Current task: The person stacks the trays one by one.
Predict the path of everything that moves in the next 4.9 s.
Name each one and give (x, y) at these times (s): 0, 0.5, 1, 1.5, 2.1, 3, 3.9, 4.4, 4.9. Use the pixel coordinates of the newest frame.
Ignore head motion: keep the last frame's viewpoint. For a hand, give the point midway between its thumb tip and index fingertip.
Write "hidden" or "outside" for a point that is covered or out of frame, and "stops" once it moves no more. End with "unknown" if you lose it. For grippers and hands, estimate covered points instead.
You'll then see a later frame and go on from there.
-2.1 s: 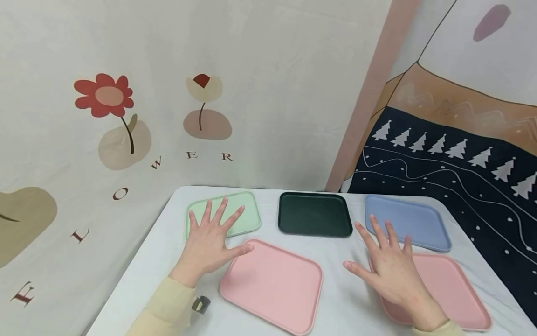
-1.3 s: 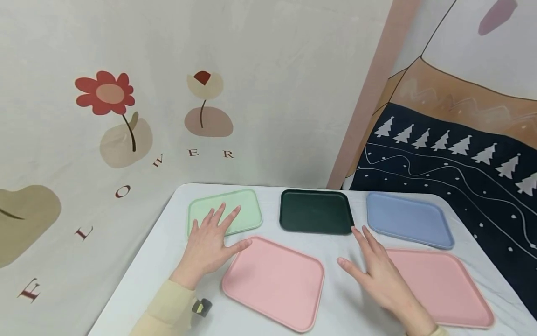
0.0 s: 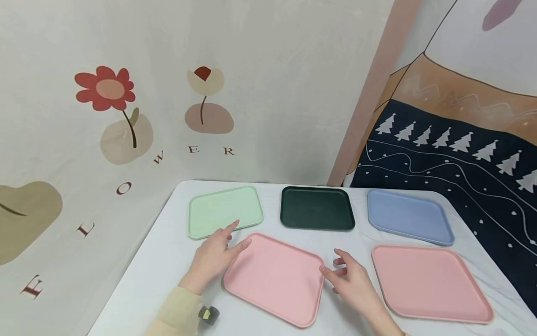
pink tray: (274, 279) (274, 279) (274, 279) (275, 279) (274, 279) (286, 270) (306, 265) (311, 270) (314, 275)
left hand: (236, 230) (235, 232) (235, 241) (234, 245) (232, 245) (238, 243) (252, 245) (259, 252) (262, 256)
right hand: (321, 259) (317, 268) (318, 274) (316, 277) (316, 273) (328, 260) (345, 247) (349, 251) (350, 256)

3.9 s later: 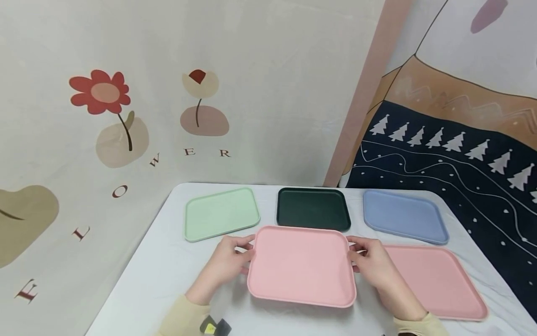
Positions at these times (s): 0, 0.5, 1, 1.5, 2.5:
pink tray: (302, 265) (307, 271) (311, 275) stops
left hand: (248, 246) (255, 253) (259, 257) (259, 259) (272, 248)
right hand: (341, 246) (345, 251) (346, 256) (344, 257) (364, 254)

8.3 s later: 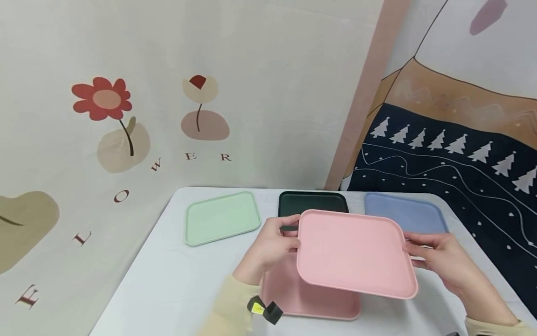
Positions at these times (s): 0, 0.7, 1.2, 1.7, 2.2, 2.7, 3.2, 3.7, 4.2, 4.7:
pink tray: (355, 253) (323, 263) (313, 274) (308, 278) (308, 279) (310, 279) (310, 279) (311, 279) stops
left hand: (295, 229) (267, 243) (259, 256) (257, 260) (256, 262) (258, 262) (257, 262) (257, 261) (256, 255) (274, 237)
right hand: (397, 241) (366, 248) (353, 258) (347, 263) (345, 265) (346, 265) (347, 265) (347, 267) (350, 265) (374, 249)

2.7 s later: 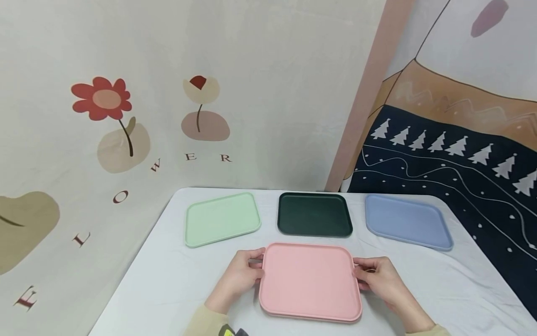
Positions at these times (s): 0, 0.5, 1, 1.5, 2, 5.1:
left hand: (257, 263) (257, 263) (257, 262) (256, 257) (274, 239) (360, 214)
right hand: (346, 267) (347, 267) (348, 269) (351, 267) (375, 251) unknown

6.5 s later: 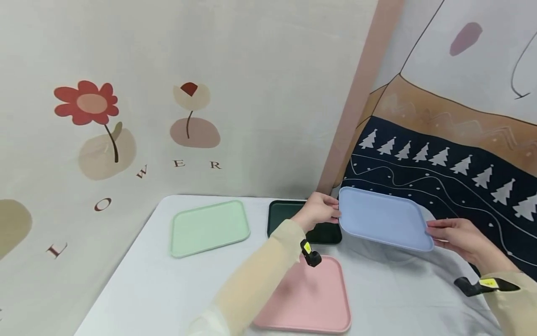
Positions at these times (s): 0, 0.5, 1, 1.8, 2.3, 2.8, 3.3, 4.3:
blue tray: (384, 218) (367, 225) (348, 236) (323, 255) (312, 267) (306, 279) (302, 285) (301, 288)
left hand: (334, 210) (317, 217) (296, 229) (268, 252) (256, 265) (250, 278) (245, 284) (243, 288)
right hand: (421, 230) (406, 237) (387, 246) (362, 263) (350, 273) (345, 286) (341, 292) (340, 295)

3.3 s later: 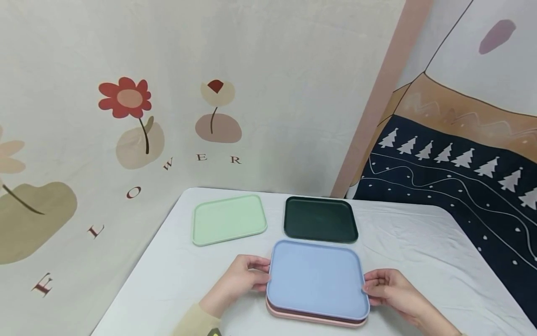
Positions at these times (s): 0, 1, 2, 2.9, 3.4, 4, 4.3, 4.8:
left hand: (263, 274) (261, 278) (261, 276) (264, 227) (270, 211) (277, 211) (278, 212) (278, 215)
right hand: (357, 288) (355, 290) (357, 289) (368, 245) (362, 225) (354, 224) (351, 225) (349, 225)

